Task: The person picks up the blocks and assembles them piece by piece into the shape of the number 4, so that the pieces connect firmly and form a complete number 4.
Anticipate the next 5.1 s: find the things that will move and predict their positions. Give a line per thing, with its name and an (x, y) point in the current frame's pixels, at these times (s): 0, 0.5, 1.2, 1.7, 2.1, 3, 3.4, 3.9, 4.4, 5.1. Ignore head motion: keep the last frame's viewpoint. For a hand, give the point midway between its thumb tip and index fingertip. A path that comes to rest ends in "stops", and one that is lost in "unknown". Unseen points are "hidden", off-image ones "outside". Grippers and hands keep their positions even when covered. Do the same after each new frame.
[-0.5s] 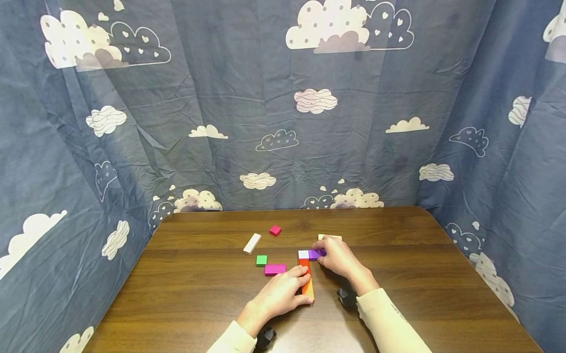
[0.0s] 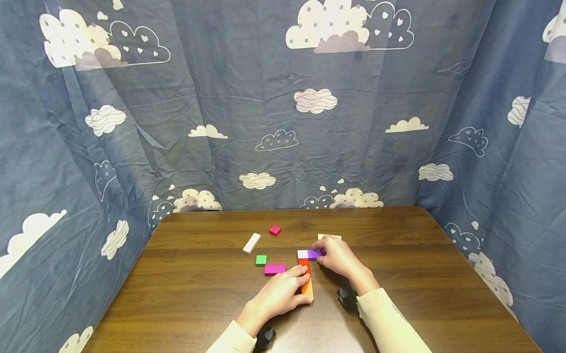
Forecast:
right hand: (323, 253) (324, 247) (335, 234) (339, 233) (342, 235) (343, 238) (343, 239) (345, 239) (344, 240) (340, 233)

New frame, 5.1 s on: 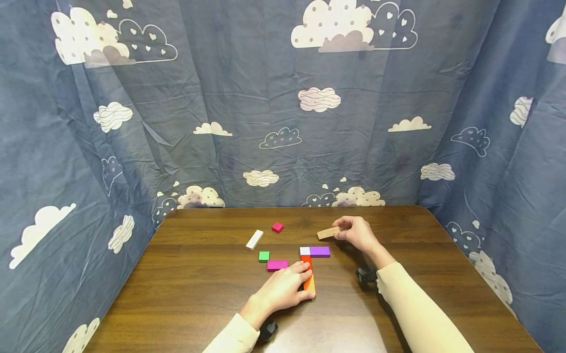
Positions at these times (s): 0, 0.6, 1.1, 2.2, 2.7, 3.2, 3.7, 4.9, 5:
long pale wooden block: (329, 232) (324, 228) (316, 227) (303, 233) (304, 237) stops
right hand: (342, 231) (336, 222) (328, 218) (311, 223) (310, 229) stops

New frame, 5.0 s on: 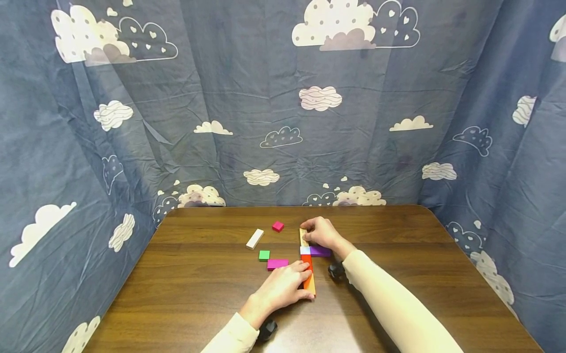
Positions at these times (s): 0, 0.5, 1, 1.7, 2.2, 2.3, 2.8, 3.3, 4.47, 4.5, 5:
small crimson square block: (278, 226) (278, 226) (278, 226) (278, 226) (278, 226) (278, 226) (278, 225) (278, 228) (273, 235) (272, 236) (264, 243)
left hand: (320, 285) (316, 270) (296, 243) (280, 221) (284, 221) (283, 222) (285, 223) (285, 228) (279, 236) (279, 237) (271, 243)
right hand: (310, 231) (313, 227) (322, 239) (325, 251) (327, 259) stops

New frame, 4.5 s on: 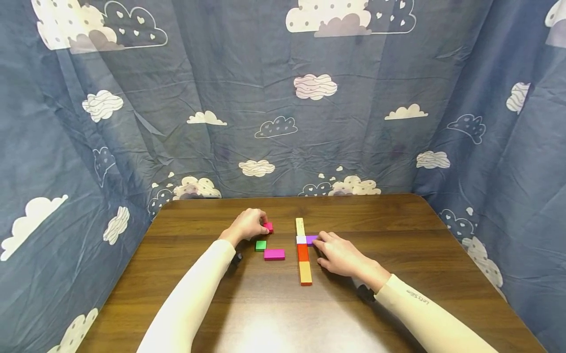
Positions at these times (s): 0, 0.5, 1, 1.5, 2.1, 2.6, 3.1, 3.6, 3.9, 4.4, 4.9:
small crimson square block: (268, 227) (260, 234) (257, 237) hidden hidden (257, 235) stops
magenta rectangular block: (274, 254) (274, 254) (274, 254) (274, 254) (274, 254) (276, 255) (277, 253) (279, 244) (281, 242) (286, 241) (287, 241)
left hand: (275, 228) (268, 234) (266, 237) (272, 231) (285, 250) (289, 255) (290, 252) (292, 245) (294, 242) (299, 241) (301, 241)

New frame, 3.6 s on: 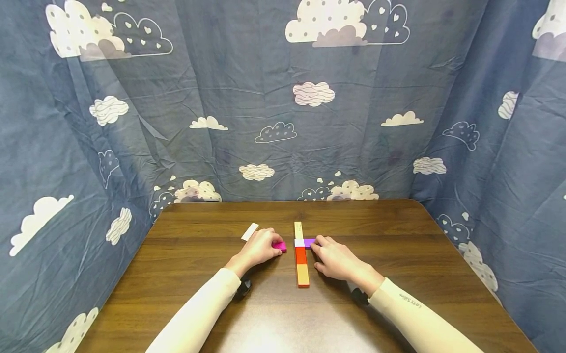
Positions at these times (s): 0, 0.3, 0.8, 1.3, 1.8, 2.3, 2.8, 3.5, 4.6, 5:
left hand: (290, 247) (293, 245) (297, 244) (299, 243) (300, 243) (300, 244) (300, 244) (301, 243) (274, 235) (266, 237)

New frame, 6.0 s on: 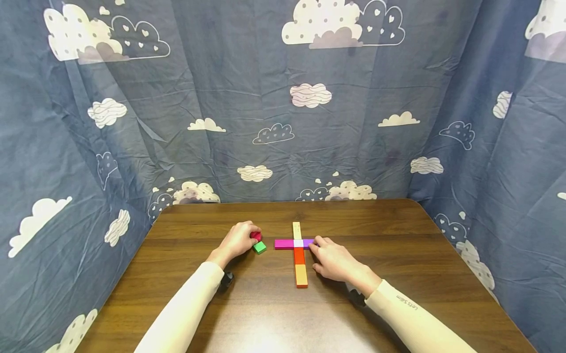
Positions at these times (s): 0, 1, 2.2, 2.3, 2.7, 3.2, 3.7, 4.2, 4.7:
small crimson square block: (256, 236) (268, 240) (270, 245) stops
left hand: (267, 237) (279, 238) (281, 243) (281, 244) (281, 243) (282, 243) (282, 244) (282, 240) (272, 228)

